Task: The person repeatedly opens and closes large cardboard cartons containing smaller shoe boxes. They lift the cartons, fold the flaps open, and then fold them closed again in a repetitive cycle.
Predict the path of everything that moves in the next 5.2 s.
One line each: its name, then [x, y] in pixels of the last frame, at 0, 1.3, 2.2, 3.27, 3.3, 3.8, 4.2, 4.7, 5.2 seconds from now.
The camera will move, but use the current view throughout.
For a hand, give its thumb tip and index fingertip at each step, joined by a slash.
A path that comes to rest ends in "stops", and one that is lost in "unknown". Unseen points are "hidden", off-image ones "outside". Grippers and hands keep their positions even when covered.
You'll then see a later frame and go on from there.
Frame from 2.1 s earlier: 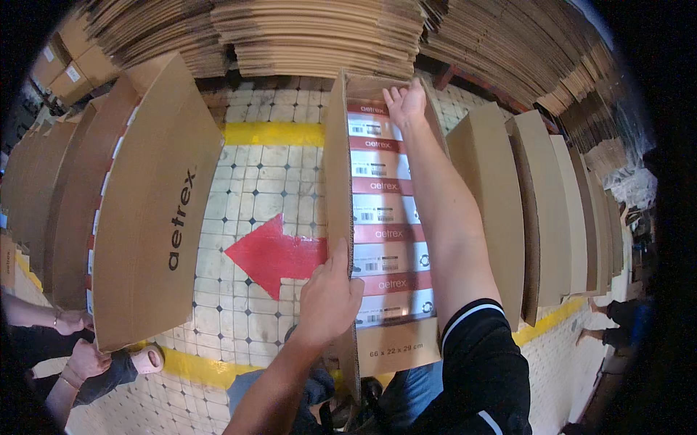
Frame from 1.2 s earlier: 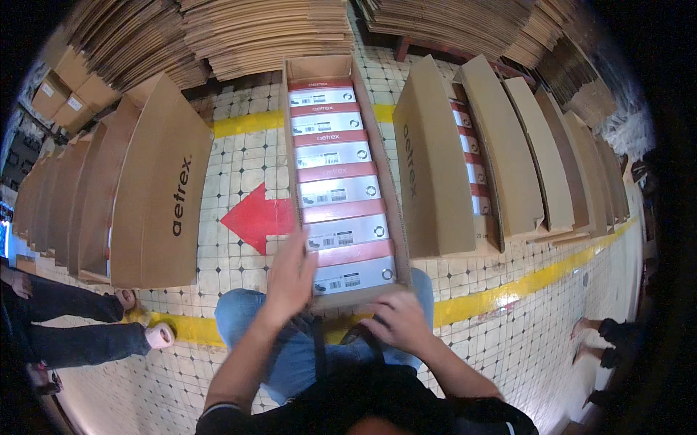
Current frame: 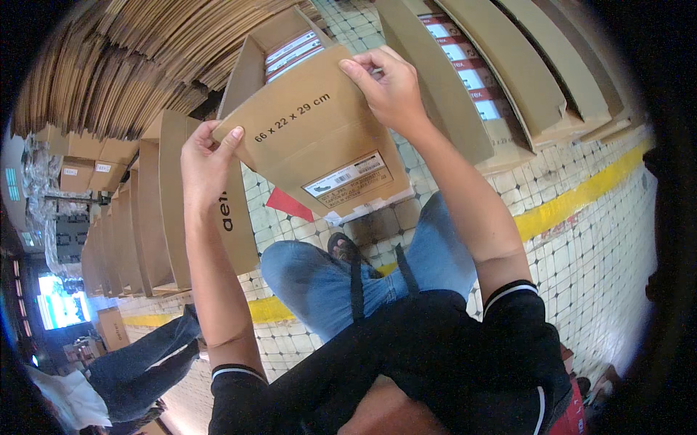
open aetrex carton of shoe boxes: [310, 125] [313, 125] [348, 150] [345, 151] [346, 151] [345, 151] [345, 152] [345, 154] [341, 147]
left hand: [240, 128]/[236, 126] [247, 137]/[241, 138] [304, 141]/[285, 118] [303, 143]/[285, 116] [303, 143]/[285, 117] [301, 143]/[283, 118] [298, 145]/[283, 119] [299, 146]/[286, 119] [304, 148]/[287, 119]
right hand: [342, 66]/[352, 67] [347, 73]/[358, 74] [406, 156]/[407, 146] [399, 161]/[405, 144] [399, 161]/[406, 145] [397, 167]/[404, 148] [400, 166]/[407, 148] [406, 163]/[411, 150] [410, 165]/[413, 152]

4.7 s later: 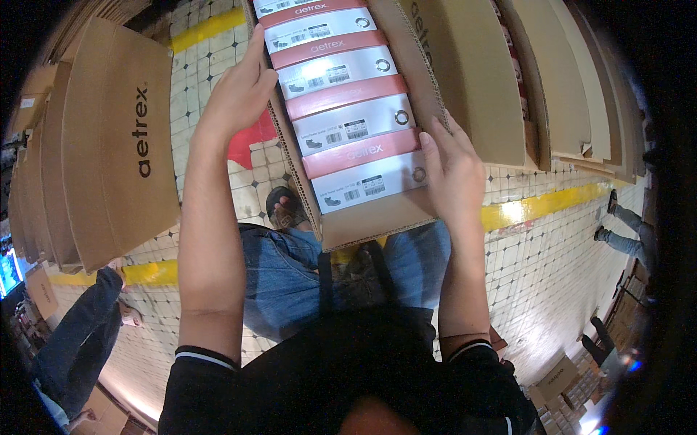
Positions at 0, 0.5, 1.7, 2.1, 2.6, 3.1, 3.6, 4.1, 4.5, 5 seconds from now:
open aetrex carton of shoe boxes: [341, 98] [337, 86] [330, 55] [331, 54] [330, 51] [331, 48] [333, 49] [332, 55] [340, 72] [351, 94]
left hand: [268, 70]/[256, 27] [276, 74]/[258, 28] [279, 53]/[242, 18] [277, 55]/[245, 17] [278, 58]/[245, 20] [279, 58]/[251, 18] [278, 57]/[251, 20] [276, 52]/[255, 17] [277, 46]/[255, 15] [280, 53]/[254, 18]
right hand: [428, 138]/[435, 122] [432, 143]/[437, 126] [436, 141]/[442, 133] [437, 142]/[443, 134] [439, 143]/[443, 136] [438, 142]/[443, 138] [438, 141]/[442, 136] [436, 140]/[441, 134] [438, 138]/[442, 131] [436, 134]/[441, 124]

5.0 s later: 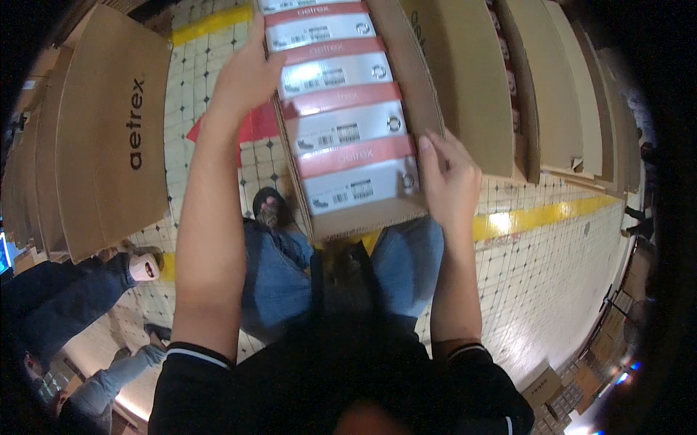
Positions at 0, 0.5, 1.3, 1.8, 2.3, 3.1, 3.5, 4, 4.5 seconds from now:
open aetrex carton of shoe boxes: [345, 98] [344, 99] [333, 58] [320, 69] [274, 30] [275, 50] [279, 80] [164, 120] [149, 116]
left hand: [279, 53]/[257, 16] [281, 49]/[262, 14] [312, 161]/[280, 128] [295, 206]/[290, 212] [150, 35]/[165, 46] [203, 180]/[203, 184] [224, 105]/[212, 112] [96, 153]/[97, 153] [287, 301]/[293, 299]
right hand: [427, 142]/[433, 132] [426, 145]/[433, 133] [425, 173]/[437, 158] [420, 183]/[424, 189] outside [347, 168]/[367, 132] [325, 104]/[347, 86] [185, 150]/[192, 151] [416, 256]/[411, 248]

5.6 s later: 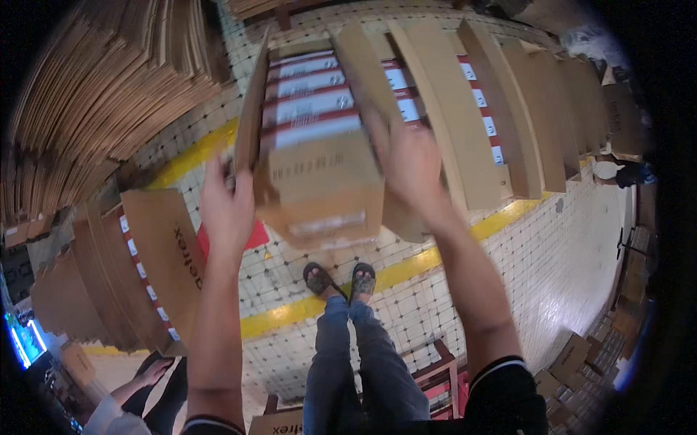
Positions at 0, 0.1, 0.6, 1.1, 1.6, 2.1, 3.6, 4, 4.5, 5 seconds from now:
open aetrex carton of shoe boxes: [318, 147] [321, 124] [334, 104] [334, 104] [332, 109] [344, 179] [343, 208] [344, 206] [342, 199] [340, 185]
left hand: [251, 187]/[237, 171] [246, 98]/[224, 78] [243, 56]/[233, 42] [244, 58]/[234, 44] [253, 82]/[241, 66] [341, 271]/[334, 256] [315, 234]/[308, 206] [313, 234]/[306, 206] [311, 237]/[305, 208] [321, 236]/[314, 211]
right hand: [375, 141]/[387, 140] [359, 27]/[382, 36] outside outside outside/[377, 7] [369, 248]/[368, 243] [369, 288]/[376, 282] [369, 285]/[375, 281] [370, 286]/[375, 281] [376, 271]/[379, 253]

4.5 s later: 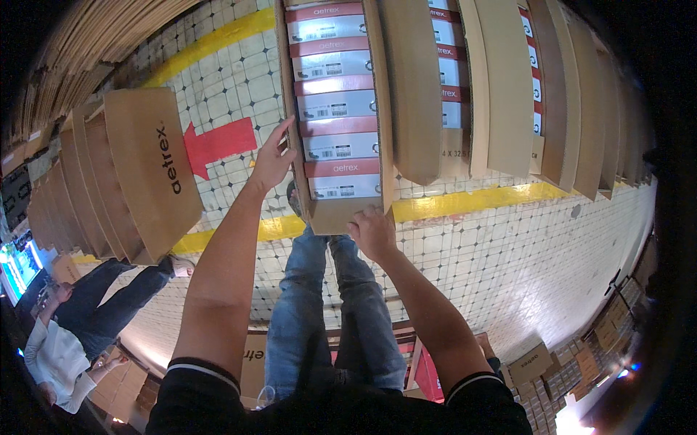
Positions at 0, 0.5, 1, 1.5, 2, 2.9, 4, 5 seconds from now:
open aetrex carton of shoe boxes: [338, 114] [338, 99] [345, 90] [338, 81] [335, 66] [340, 84] [181, 148] [181, 148]
open aetrex carton of shoe boxes: [438, 87] [438, 87] [438, 87] [438, 87] [438, 87] [438, 87] [438, 87] [465, 21]
left hand: [293, 153]/[292, 118] [304, 154]/[302, 123] [327, 57]/[330, 57] outside outside [289, 72]/[285, 81] [248, 237]/[248, 240] [388, 33]/[359, 53]
right hand: [351, 226]/[358, 220] [361, 209]/[369, 189] [385, 165]/[400, 148] [391, 165]/[401, 161] [395, 167]/[403, 157] [396, 150]/[408, 149] [244, 242]/[244, 230] [550, 90]/[551, 96]

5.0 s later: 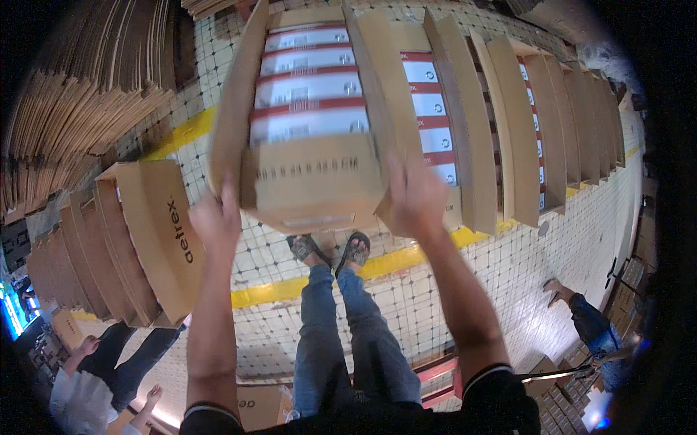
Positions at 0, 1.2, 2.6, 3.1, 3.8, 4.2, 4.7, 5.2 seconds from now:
open aetrex carton of shoe boxes: [310, 125] [314, 105] [333, 180] [334, 177] [335, 161] [335, 163] [330, 157] [331, 156]
left hand: [233, 179]/[225, 193] [205, 26]/[194, 46] [286, 205]/[279, 201] [285, 205]/[278, 202] [286, 208]/[280, 205] [287, 213]/[281, 209] [333, 134]/[332, 127] [289, 71]/[298, 71]
right hand: [392, 165]/[401, 167] outside/[395, 2] [352, 269]/[358, 265] [367, 177]/[378, 163] [384, 171]/[395, 172] [389, 178]/[399, 179] [382, 186]/[389, 175] [384, 192]/[389, 181]

